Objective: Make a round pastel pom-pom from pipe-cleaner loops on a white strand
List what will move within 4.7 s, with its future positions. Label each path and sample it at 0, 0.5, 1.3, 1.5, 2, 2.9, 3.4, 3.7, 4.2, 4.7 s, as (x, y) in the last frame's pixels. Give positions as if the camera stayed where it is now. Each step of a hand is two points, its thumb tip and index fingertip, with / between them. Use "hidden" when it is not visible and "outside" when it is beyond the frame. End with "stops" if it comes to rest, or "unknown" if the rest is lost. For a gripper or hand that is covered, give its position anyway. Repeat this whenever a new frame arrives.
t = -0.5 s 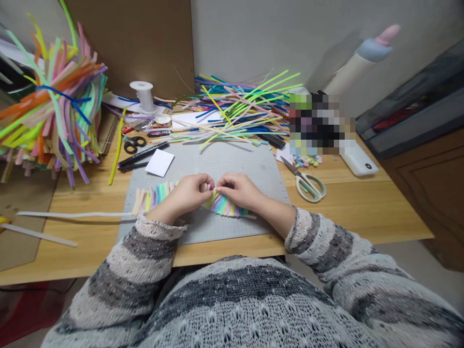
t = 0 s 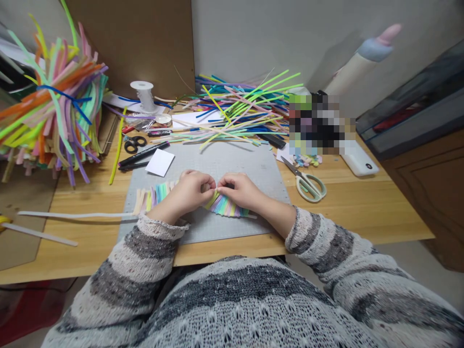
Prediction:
pastel pipe-cleaner loops on white strand: (216, 200) (216, 200) (216, 200) (215, 200) (214, 201) (211, 200) (212, 201) (212, 200) (211, 201) (202, 197)
left hand: (212, 191)/(214, 191) (213, 187)/(212, 190) (208, 189)/(211, 190) (208, 188)/(210, 189) (210, 192)/(214, 180) (209, 190)/(208, 191) (210, 191)/(210, 187) (206, 190)/(208, 189) (206, 189)/(208, 190) (191, 180)/(193, 181)

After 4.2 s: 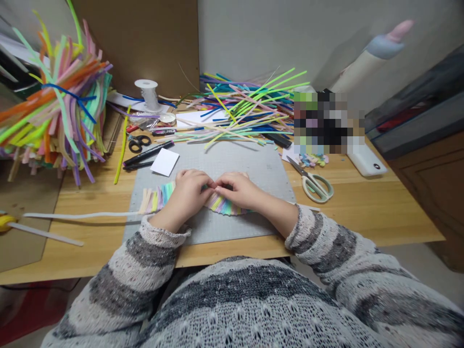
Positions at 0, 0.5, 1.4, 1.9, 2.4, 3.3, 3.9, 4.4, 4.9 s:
pastel pipe-cleaner loops on white strand: (217, 201) (208, 197) (214, 203) (214, 203) (214, 205) (210, 202) stops
left hand: (211, 188)/(214, 190) (197, 180)/(199, 181) (213, 193)/(209, 190) (210, 192)/(207, 188) (213, 194)/(210, 189) (207, 193)/(205, 192) (207, 193)/(205, 192) (203, 191)/(204, 189) (205, 194)/(205, 185)

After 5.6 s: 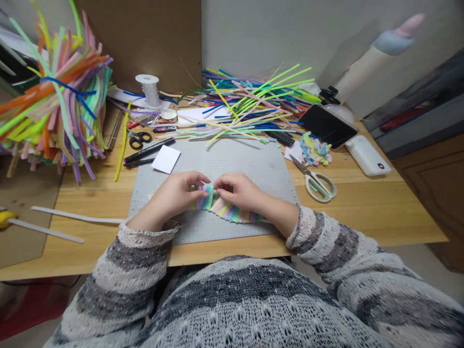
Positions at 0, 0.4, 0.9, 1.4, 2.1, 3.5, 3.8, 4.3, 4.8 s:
left hand: (208, 192)/(209, 186) (208, 192)/(208, 182) (204, 191)/(203, 189) (200, 193)/(203, 189) (205, 190)/(205, 191) (209, 187)/(208, 180) (205, 186)/(204, 179) (206, 186)/(204, 182) (193, 186)/(199, 179)
right hand: (221, 191)/(213, 193) (218, 190)/(211, 193) (218, 190)/(212, 192) (218, 191)/(212, 193) (219, 191)/(214, 191) (209, 182)/(209, 185) stops

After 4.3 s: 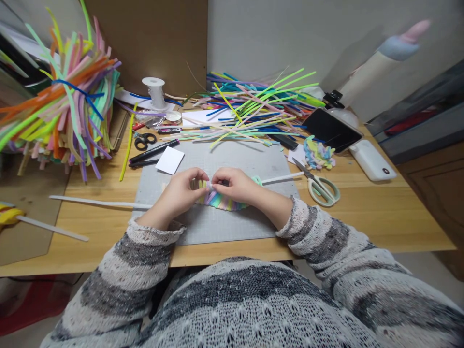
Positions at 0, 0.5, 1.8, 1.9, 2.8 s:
left hand: (210, 188)/(207, 183) (196, 187)/(202, 180) (203, 183)/(205, 185) (204, 183)/(206, 183) (204, 191)/(204, 186)

